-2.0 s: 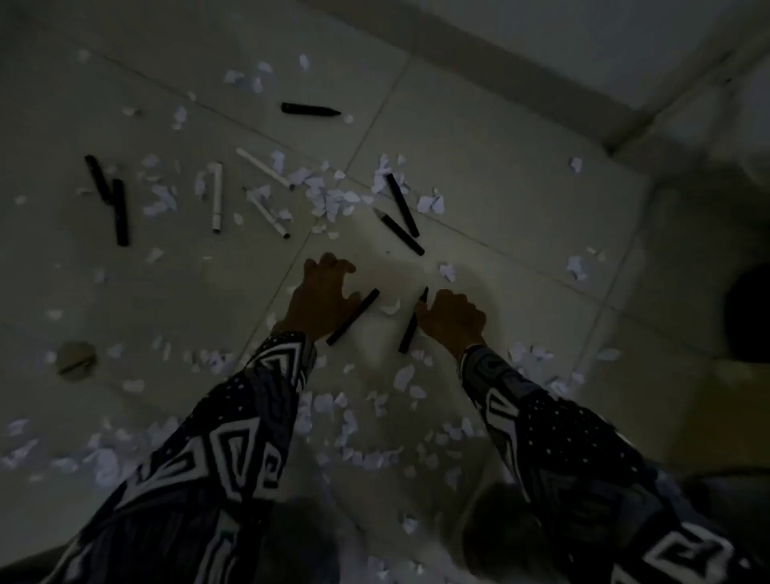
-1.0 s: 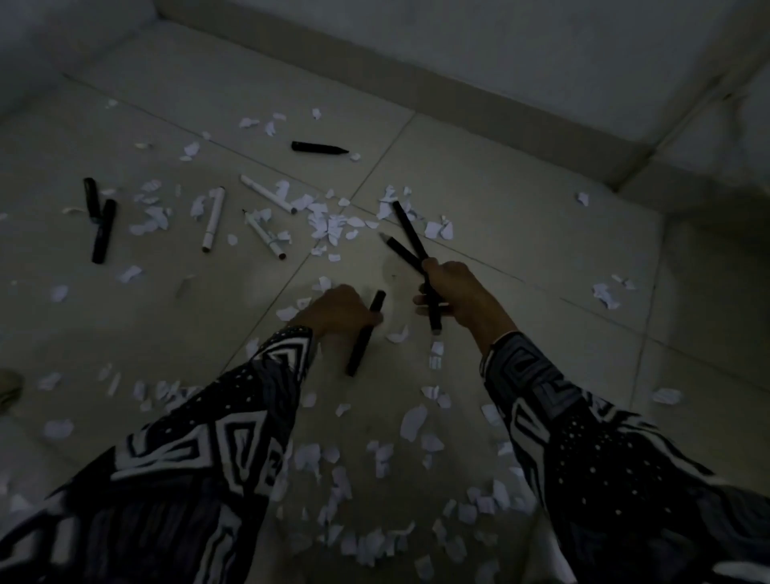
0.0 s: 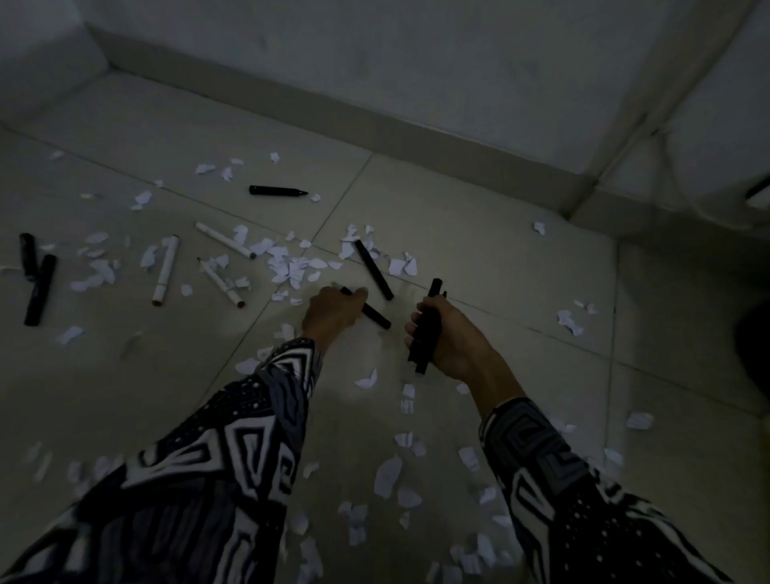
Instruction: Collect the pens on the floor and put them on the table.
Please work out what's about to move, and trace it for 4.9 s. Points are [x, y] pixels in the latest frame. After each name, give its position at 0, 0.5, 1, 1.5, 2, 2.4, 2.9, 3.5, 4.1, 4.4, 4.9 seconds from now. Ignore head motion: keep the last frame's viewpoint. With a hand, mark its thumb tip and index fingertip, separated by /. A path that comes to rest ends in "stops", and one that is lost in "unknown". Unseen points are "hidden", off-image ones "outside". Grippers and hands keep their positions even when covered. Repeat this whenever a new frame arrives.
bunch of marker pens: [426, 326] [420, 314] [451, 331] [412, 313] [377, 364] [366, 341] [347, 322] [224, 218] [156, 250] [124, 281] [51, 316]
black marker pen: [367, 309] [415, 310] hidden hidden hidden hidden hidden hidden hidden hidden hidden
black marker pen: [373, 270] [373, 270] [376, 264] [438, 295] [380, 328] [376, 306] hidden hidden hidden hidden hidden
white marker pen: [221, 283] [221, 283] [221, 283] [221, 283] [230, 283] [287, 267] [346, 314] [243, 216] [177, 248] [145, 281] [75, 320]
left hand: [366, 289]/[355, 317] [410, 248]/[391, 291] [394, 283]/[370, 288] [303, 253]/[296, 262] [251, 299]/[229, 315] [283, 300]/[282, 315] [305, 302]/[299, 317] [156, 160]/[147, 169] [57, 243]/[51, 248] outside outside
right hand: [419, 304]/[419, 314] [433, 265]/[403, 290] [448, 292]/[443, 306] [407, 278]/[403, 295] [342, 352]/[345, 352] [344, 318]/[345, 315] [335, 282]/[332, 302] [186, 167]/[202, 196] [112, 209]/[132, 233] [75, 249]/[99, 270] outside/[12, 309]

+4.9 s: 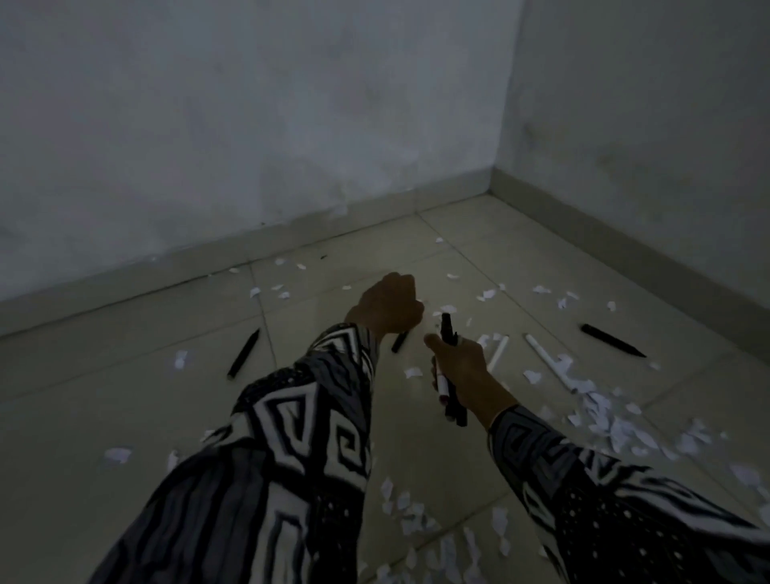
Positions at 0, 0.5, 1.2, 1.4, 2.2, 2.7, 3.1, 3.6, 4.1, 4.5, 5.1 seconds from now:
bunch of marker pens: [450, 371] [444, 378] [437, 390] [434, 392] [469, 411] [512, 406] [528, 437] [528, 437] [525, 435] [532, 433] [530, 440]
white marker pen: [442, 373] [436, 380] [433, 388] [429, 389] [472, 393] [504, 397] [521, 428] [521, 428] [517, 420] [528, 413] [522, 427]
black pointed pen: [244, 353] [252, 351] [262, 348] [285, 346] [472, 374] hidden hidden hidden hidden hidden hidden
black marker pen: [401, 338] [401, 338] [401, 338] [401, 338] [401, 338] [401, 338] [404, 325] [432, 333] [498, 403] [520, 446] hidden
left hand: [415, 298]/[403, 294] [305, 330]/[289, 315] [262, 365]/[246, 365] [291, 364]/[276, 370] [464, 384]/[454, 388] [445, 344]/[439, 351] [407, 329]/[380, 318] [444, 346]/[428, 358] [501, 418]/[488, 415] [539, 440]/[532, 408] [489, 372]/[476, 338]
right hand: [426, 336]/[432, 353] [419, 348]/[425, 362] [414, 358]/[416, 379] [415, 361]/[416, 380] [478, 354]/[445, 376] [496, 371]/[494, 383] [509, 404]/[507, 414] [511, 392]/[502, 408] [533, 384]/[506, 400] [516, 392]/[507, 404] [520, 403]/[509, 408]

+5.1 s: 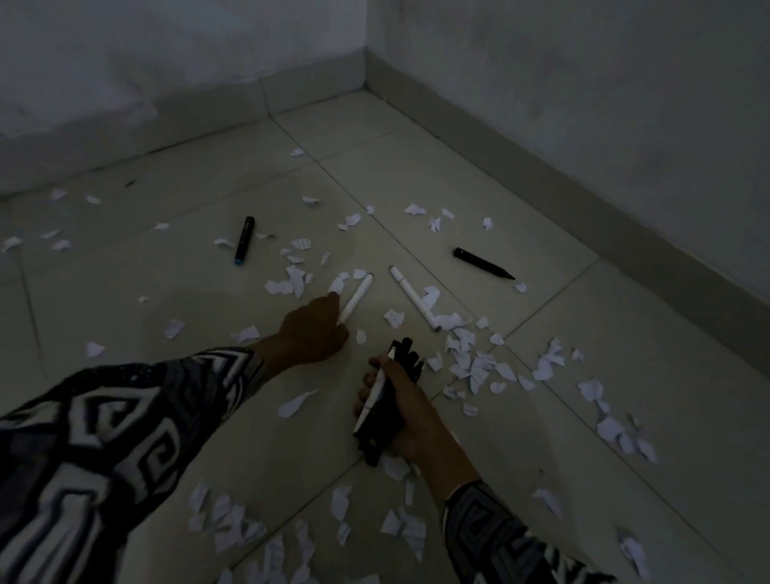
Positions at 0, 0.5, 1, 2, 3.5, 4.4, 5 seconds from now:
bunch of marker pens: [385, 402] [344, 376] [326, 359] [499, 379] [350, 341] [563, 202] [534, 187]
white marker pen: [355, 301] [336, 342] [329, 331] [502, 359] hidden hidden hidden
white marker pen: [415, 297] [415, 297] [415, 297] [415, 297] [343, 323] hidden hidden
left hand: [347, 323]/[331, 281] [326, 365]/[309, 370] [286, 348]/[279, 355] [412, 312]/[435, 292] [264, 289]/[261, 294] [486, 245]/[485, 228] [458, 284]/[468, 267]
right hand: [375, 361]/[363, 368] [353, 313]/[328, 332] [310, 318]/[300, 335] [494, 343]/[487, 358] [324, 301]/[325, 321] [552, 227]/[560, 196] [525, 206]/[527, 174]

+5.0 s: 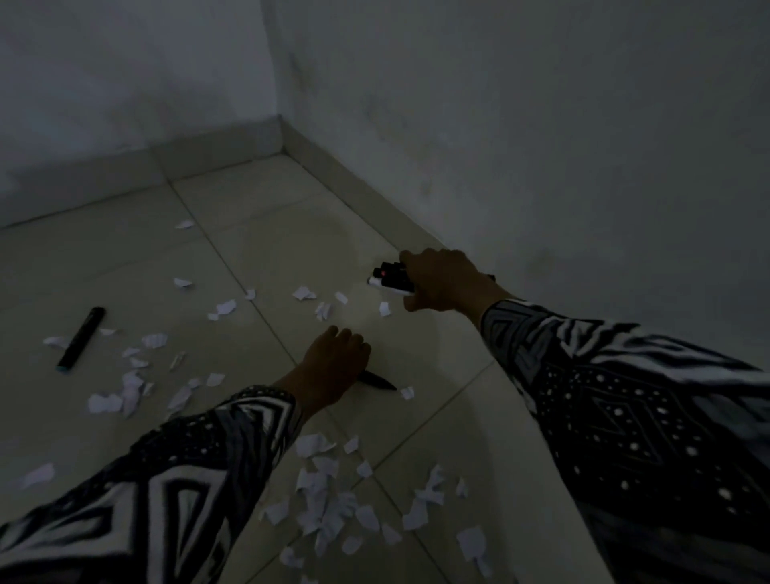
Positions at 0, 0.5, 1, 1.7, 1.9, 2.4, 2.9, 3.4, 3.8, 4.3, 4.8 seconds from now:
bunch of marker pens: [415, 279] [401, 246] [246, 199] [44, 342] [79, 375] [171, 392] [176, 423] [200, 387] [126, 394] [56, 427] [130, 434]
black pointed pen: [367, 378] [329, 346] [48, 295] outside outside [64, 338] [98, 347] outside [31, 334] hidden hidden
black marker with blue end: [81, 340] [81, 340] [81, 340] [81, 340] [81, 340] [83, 330] [115, 347] [50, 305] [112, 313] hidden hidden
left hand: [331, 391]/[343, 370] [307, 358]/[305, 329] [28, 335]/[24, 254] outside outside [46, 352]/[46, 358] [72, 355]/[96, 330] outside [26, 363]/[59, 370] [34, 393]/[50, 373] [91, 372]/[120, 358]
right hand: [404, 302]/[409, 263] [393, 273]/[398, 228] [244, 245]/[249, 176] [34, 389]/[29, 305] [61, 416]/[69, 341] [155, 421]/[173, 372] [161, 450]/[172, 391] [156, 407]/[197, 373] [64, 353]/[106, 365] outside/[44, 368] [97, 373]/[116, 385]

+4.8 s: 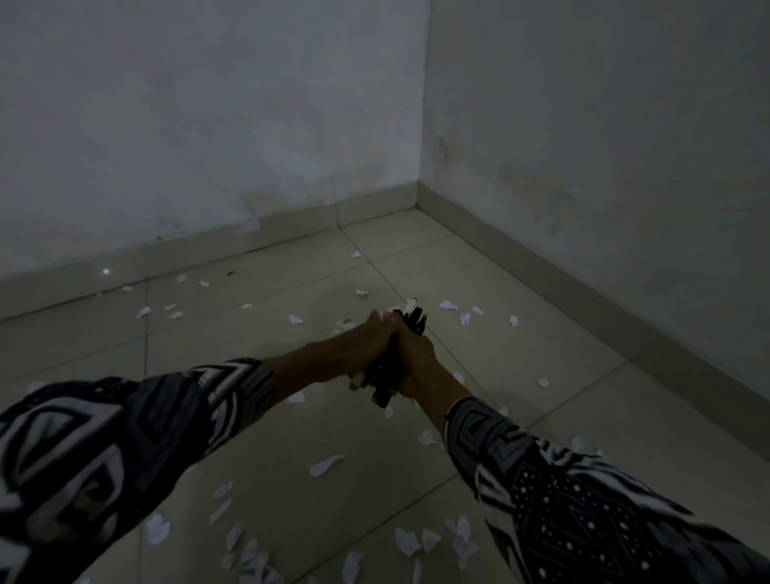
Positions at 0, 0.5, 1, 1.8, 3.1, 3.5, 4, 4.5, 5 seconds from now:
bunch of marker pens: [390, 356] [391, 355] [420, 312] hidden hidden hidden hidden hidden hidden
left hand: [393, 308]/[381, 313] [410, 316]/[404, 331] [421, 290]/[430, 295] unknown
right hand: [379, 316]/[374, 331] [389, 320]/[380, 329] [406, 276]/[403, 288] unknown

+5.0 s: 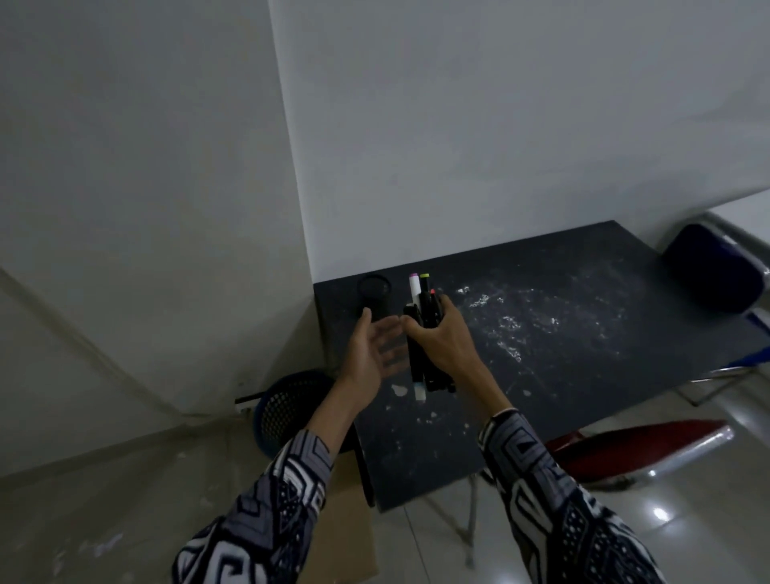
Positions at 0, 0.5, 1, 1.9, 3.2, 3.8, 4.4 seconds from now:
bunch of marker pens: [427, 337] [419, 301] [421, 281] [436, 288] [446, 295] [441, 291] [441, 282]
small bunch of white and black markers: hidden hidden hidden [411, 298] [354, 264] [370, 263] [379, 269]
left hand: [372, 310]/[401, 323] [400, 279]/[423, 288] [412, 255]/[424, 266] [415, 280]/[419, 285] [367, 250]/[347, 253] [375, 246]/[364, 243] [439, 277]/[434, 290]
right hand: [401, 318]/[417, 312] [397, 286]/[409, 284] [408, 259]/[411, 270] [423, 267]/[423, 277] [435, 271]/[431, 290] [430, 268]/[425, 285] [439, 267]/[423, 279]

